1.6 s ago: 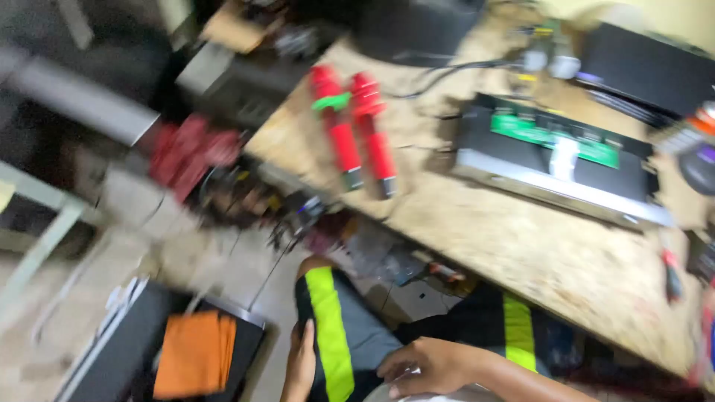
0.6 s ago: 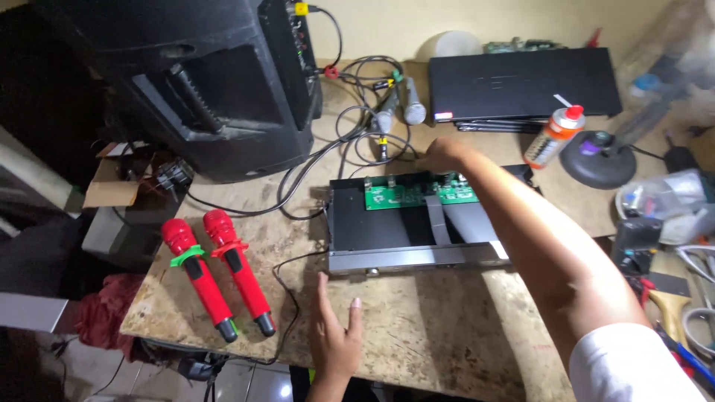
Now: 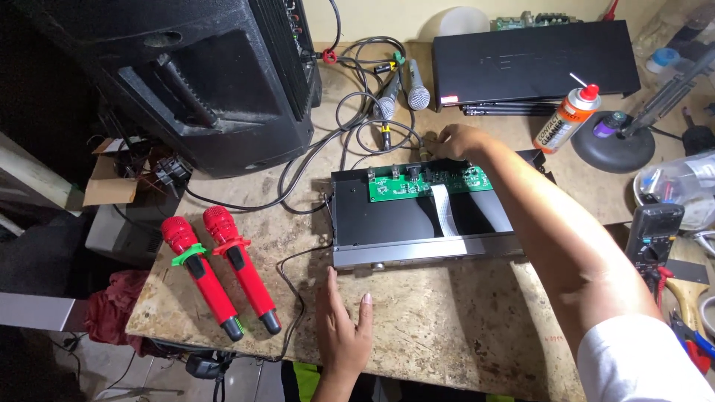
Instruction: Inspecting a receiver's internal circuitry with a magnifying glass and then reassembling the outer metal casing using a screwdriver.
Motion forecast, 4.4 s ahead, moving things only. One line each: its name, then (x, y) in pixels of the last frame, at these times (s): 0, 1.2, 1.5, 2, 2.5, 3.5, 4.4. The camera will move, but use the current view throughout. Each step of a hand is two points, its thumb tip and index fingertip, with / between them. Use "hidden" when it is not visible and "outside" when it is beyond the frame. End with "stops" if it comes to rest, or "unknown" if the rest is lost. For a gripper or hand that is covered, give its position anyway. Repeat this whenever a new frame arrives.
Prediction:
open receiver chassis with green circuit board: (430, 217) (430, 217) (430, 217) (436, 206) (442, 218) (462, 320) (409, 298)
thin black power cable with plug: hidden (422, 135) (435, 151) stops
left hand: (367, 296)/(329, 269) (363, 295)/(324, 267) (349, 271)/(323, 249) (351, 271)/(336, 254) (337, 269)/(322, 255) (427, 362)/(373, 351) (369, 290)/(404, 289)
right hand: (427, 151)/(439, 146) (418, 128)/(432, 148) (519, 181)/(529, 169) (562, 204)/(563, 207) (595, 233)/(592, 246) outside outside/(503, 351)

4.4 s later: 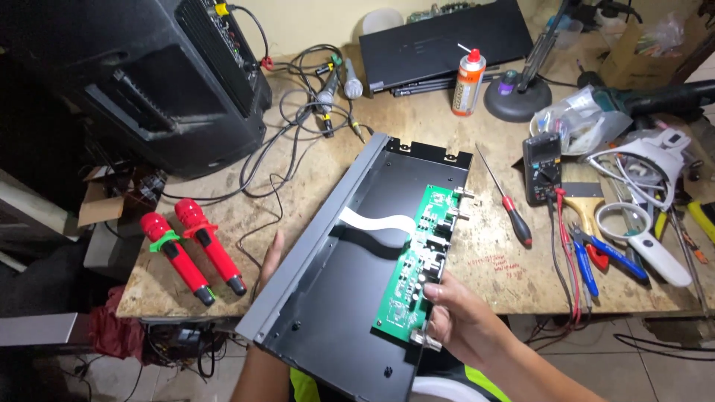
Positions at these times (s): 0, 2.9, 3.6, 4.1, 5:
open receiver chassis with green circuit board: (366, 262) (265, 184) (276, 246) (312, 260) (334, 254)
right hand: (425, 289)/(408, 264) (310, 186)/(279, 181) (380, 271)/(359, 266) (419, 296)/(418, 305) (445, 289)/(450, 300)

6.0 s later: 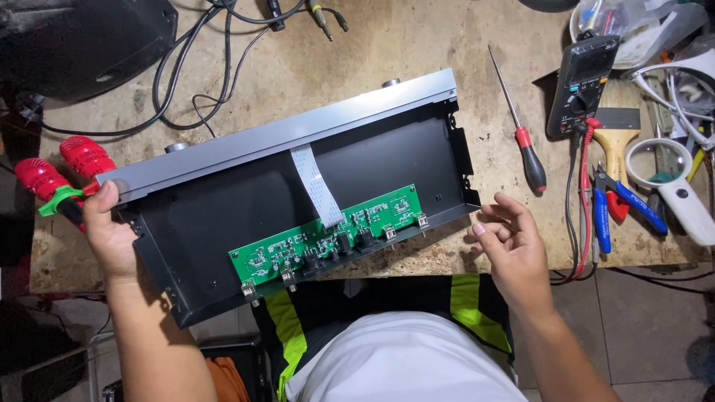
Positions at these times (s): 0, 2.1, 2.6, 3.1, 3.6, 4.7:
open receiver chassis with green circuit board: (296, 195) (328, 183) (329, 194) (325, 204) (325, 180) (338, 180)
white magnifying glass: (674, 185) (572, 211) (450, 233) (444, 235) (438, 233) (345, 262)
left hand: (112, 189)/(124, 185) (175, 161)/(204, 148) (166, 166)/(179, 153) (141, 178)/(150, 163) (173, 158)/(198, 145) (172, 169)/(191, 148)
right hand: (480, 228)/(494, 201) (553, 221)/(581, 203) (443, 238)/(456, 214) (438, 240)/(450, 215) (432, 245)/(441, 217) (335, 278)/(339, 249)

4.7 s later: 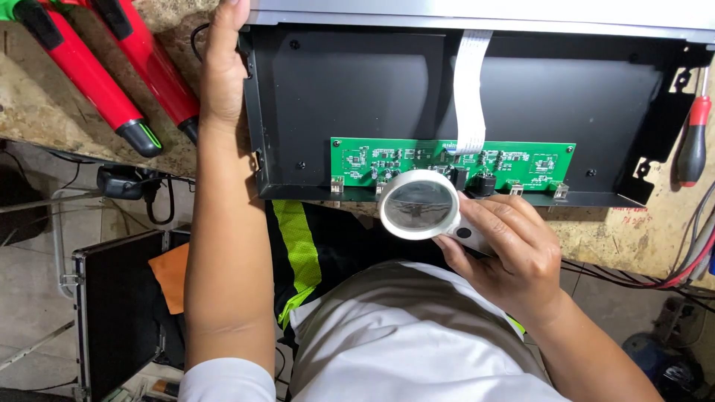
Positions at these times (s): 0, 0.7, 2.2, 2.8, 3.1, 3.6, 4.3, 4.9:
open receiver chassis with green circuit board: (464, 100) (466, 100) (466, 103) (468, 104) (473, 101) (417, 108) (431, 106) (450, 107)
white magnifying glass: (442, 214) (405, 217) (383, 227) (369, 260) (465, 262) outside outside outside
left hand: (237, 2)/outside (233, 1)/outside (236, 4)/outside (241, 4)/outside (247, 21)/outside (238, 1)/outside outside outside
right hand: (437, 236)/(460, 202) (406, 239)/(423, 202) (385, 248)/(398, 209) (376, 275)/(381, 242) (461, 283)/(482, 253) outside outside outside

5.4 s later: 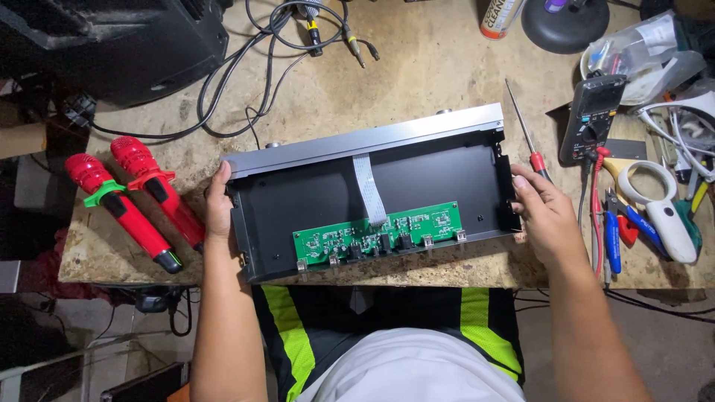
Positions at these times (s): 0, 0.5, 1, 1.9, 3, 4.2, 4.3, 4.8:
open receiver chassis with green circuit board: (371, 195) (366, 195) (371, 200) (364, 230) (412, 220) (391, 191) stops
left hand: (228, 165)/(251, 157) (236, 156)/(248, 160) (222, 162)/(249, 151) (194, 196)/(228, 189) (256, 190)/(270, 171) (235, 175)/(229, 155) (255, 145)/(249, 128) outside
right hand: (517, 181)/(511, 165) (526, 184)/(517, 172) (533, 191)/(516, 179) (554, 206)/(533, 205) (585, 209)/(567, 200) (526, 191)/(534, 171) (524, 204)/(539, 178) (498, 229)/(512, 207)

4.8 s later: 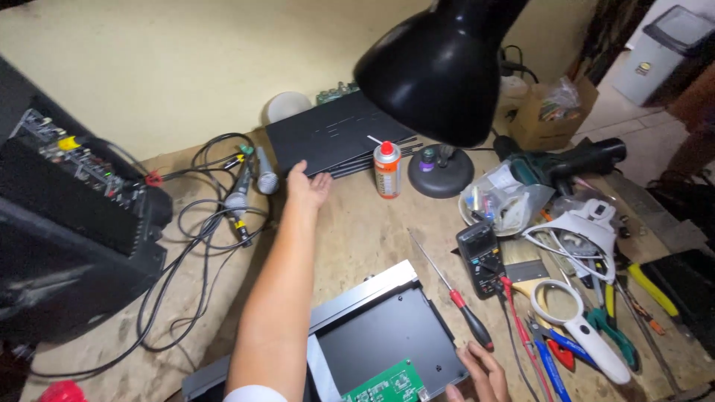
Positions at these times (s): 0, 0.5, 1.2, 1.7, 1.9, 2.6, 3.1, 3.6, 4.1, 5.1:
black metal receiver cover: (341, 131) (339, 130) (291, 95) (251, 136) (282, 126) (333, 244) (332, 373) (325, 391) (327, 398) outside
left hand: (305, 163)/(312, 177) (299, 157)/(307, 153) (228, 138)/(245, 132) (149, 195)/(167, 197) (159, 187)/(185, 183) (170, 281)/(191, 259) outside outside outside outside
right hand: (449, 384)/(457, 352) (454, 376)/(451, 358) (445, 385)/(451, 352) (456, 390)/(470, 363) (456, 398)/(468, 367) (571, 301)/(523, 258) (493, 364)/(470, 340) (458, 337)/(449, 351) (463, 337)/(454, 344) (497, 391)/(450, 345)

